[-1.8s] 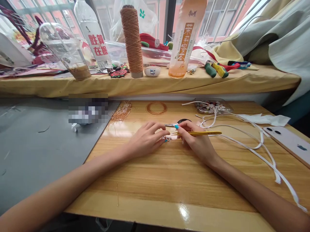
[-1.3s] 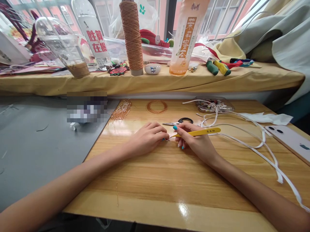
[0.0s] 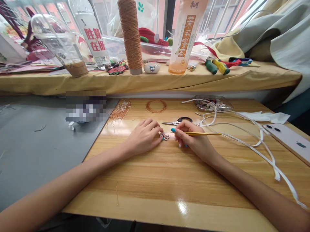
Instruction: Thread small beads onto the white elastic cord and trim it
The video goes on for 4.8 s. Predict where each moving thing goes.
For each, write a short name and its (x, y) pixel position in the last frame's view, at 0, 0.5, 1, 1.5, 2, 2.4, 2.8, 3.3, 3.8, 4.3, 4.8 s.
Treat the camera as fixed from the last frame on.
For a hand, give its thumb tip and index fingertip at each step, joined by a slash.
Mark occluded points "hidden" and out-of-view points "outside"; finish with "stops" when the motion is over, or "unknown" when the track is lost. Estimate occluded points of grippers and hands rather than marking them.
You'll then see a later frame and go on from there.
yellow tweezers: (199, 134) (212, 130) (218, 123) (223, 117) (182, 152) (192, 142) (208, 136) (215, 131) stops
small coiled cord ornament: (165, 137) (176, 122) hidden hidden hidden hidden hidden hidden hidden hidden hidden
short white cord: (209, 102) (209, 102) (209, 102) (208, 94) (158, 127) (148, 126) (152, 124) (165, 134) (167, 132) stops
long white cord: (255, 150) (255, 150) (232, 160) (212, 168) (195, 176) (194, 170) (202, 155) (229, 153) stops
long white cord: (268, 150) (268, 150) (268, 150) (268, 150) (277, 158) (259, 154) stops
left hand: (162, 137)/(162, 133) (160, 133)/(164, 126) (161, 135)/(165, 128) (162, 134)/(165, 126) (155, 121)/(158, 120) (145, 115)/(148, 117) (151, 119)/(155, 112) (165, 135)/(169, 122) (164, 135)/(168, 141) (162, 137)/(171, 137) (162, 138)/(169, 139)
right hand: (174, 129)/(177, 132) (188, 119)/(191, 129) unknown

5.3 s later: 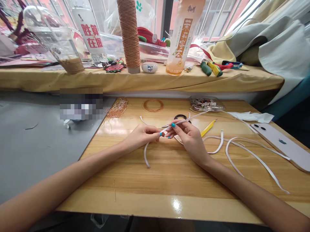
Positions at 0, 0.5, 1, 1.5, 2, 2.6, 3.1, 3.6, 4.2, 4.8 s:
short white cord: (164, 130) (164, 130) (168, 129) (168, 129) (165, 130) (171, 127) (168, 126) (169, 125) (174, 128) (177, 125)
left hand: (161, 135)/(163, 140) (160, 136)/(163, 142) (155, 131)/(165, 128) (162, 135)/(166, 136) (159, 129)/(162, 134) (160, 132)/(162, 136) (159, 131)/(159, 137) (159, 132)/(160, 138) (164, 136)/(165, 134) (164, 134)/(164, 138)
right hand: (173, 125)/(171, 124) (173, 124)/(172, 124) (177, 121)/(176, 123) (168, 127)/(168, 130) (176, 120)/(172, 118) (176, 120)/(171, 117) (175, 119)/(169, 119) (178, 116)/(170, 120) (188, 111)/(175, 118) (191, 109)/(178, 119)

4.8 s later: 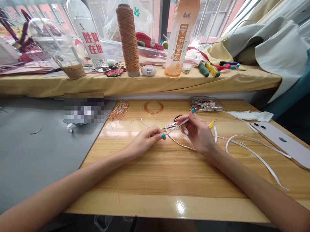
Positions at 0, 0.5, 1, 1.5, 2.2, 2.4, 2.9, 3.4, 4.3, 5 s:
short white cord: (177, 126) (176, 129) (174, 130) (176, 137) (157, 129) (160, 134) (167, 137) (167, 138) (163, 136) (161, 136)
left hand: (164, 135)/(165, 139) (166, 139)/(165, 143) (162, 140)/(162, 145) (171, 146)/(173, 148) (157, 128)/(157, 133) (157, 130)/(157, 133) (158, 136)/(167, 133) (158, 142)/(169, 134) (157, 133)/(164, 131) (156, 132)/(158, 137)
right hand: (190, 111)/(177, 120) (190, 111)/(179, 118) (188, 111)/(178, 120) (180, 116)/(170, 124) (164, 140)/(162, 146) (164, 140)/(164, 148) (163, 139)/(163, 148) (166, 135)/(163, 144) (170, 135)/(163, 138) (166, 142)/(160, 132)

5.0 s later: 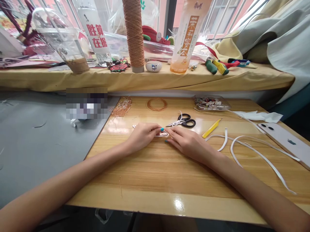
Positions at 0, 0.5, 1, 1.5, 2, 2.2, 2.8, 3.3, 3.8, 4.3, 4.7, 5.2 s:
short white cord: (165, 134) (166, 134) (165, 133) (165, 132) (166, 133) (166, 134) (167, 135) (167, 135) (168, 140) (170, 141) (170, 142) (170, 146)
left hand: (160, 129)/(162, 134) (161, 132)/(165, 134) (161, 131)/(166, 129) (160, 130)/(162, 128) (158, 131)/(162, 132) (158, 133)/(162, 134) (160, 135)/(164, 132) (160, 133)/(162, 133) (165, 129)/(171, 124) (166, 131)/(168, 130) (164, 132)/(165, 134) (160, 130)/(163, 132)
right hand: (169, 140)/(164, 130) (171, 137)/(165, 134) (173, 132)/(168, 136) (171, 131)/(169, 136) (173, 132)/(169, 137) (172, 134)/(172, 142) (172, 136)/(167, 140) (172, 137)/(171, 142) (175, 131)/(168, 134) (170, 134)/(165, 137) (168, 135)/(163, 138) (166, 137)/(165, 147)

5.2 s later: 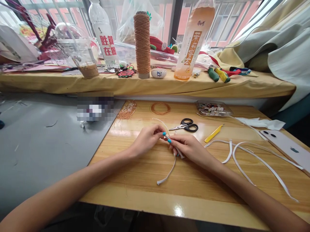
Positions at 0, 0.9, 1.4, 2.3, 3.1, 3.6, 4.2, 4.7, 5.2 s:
short white cord: (173, 150) (184, 171) (183, 170) (183, 171) (183, 170) (182, 166) (183, 165) (183, 164) (183, 155)
left hand: (164, 133)/(166, 136) (163, 139)/(170, 140) (166, 142)/(168, 143) (164, 142)/(164, 145) (164, 142)/(164, 145) (166, 142)/(166, 141) (165, 142)/(166, 141) (169, 143)/(167, 142) (166, 133)/(170, 135)
right hand: (169, 140)/(169, 150) (177, 142)/(166, 139) (175, 142)/(166, 140) (175, 143)/(168, 143) (175, 143)/(169, 145) (178, 143)/(171, 145) (179, 142)/(171, 144) (176, 143)/(168, 142) (178, 135)/(174, 133)

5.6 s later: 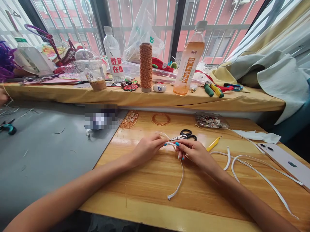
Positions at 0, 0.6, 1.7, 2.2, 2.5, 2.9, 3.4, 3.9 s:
short white cord: (182, 168) (186, 179) (184, 181) stops
left hand: (165, 145)/(170, 142) (165, 151)/(170, 148) (164, 121)/(164, 123) (162, 105)/(161, 106) (164, 101)/(162, 102) (154, 113)/(152, 113) (154, 111)/(152, 112) (161, 101)/(159, 102)
right hand: (176, 144)/(170, 143) (173, 150)/(171, 152) stops

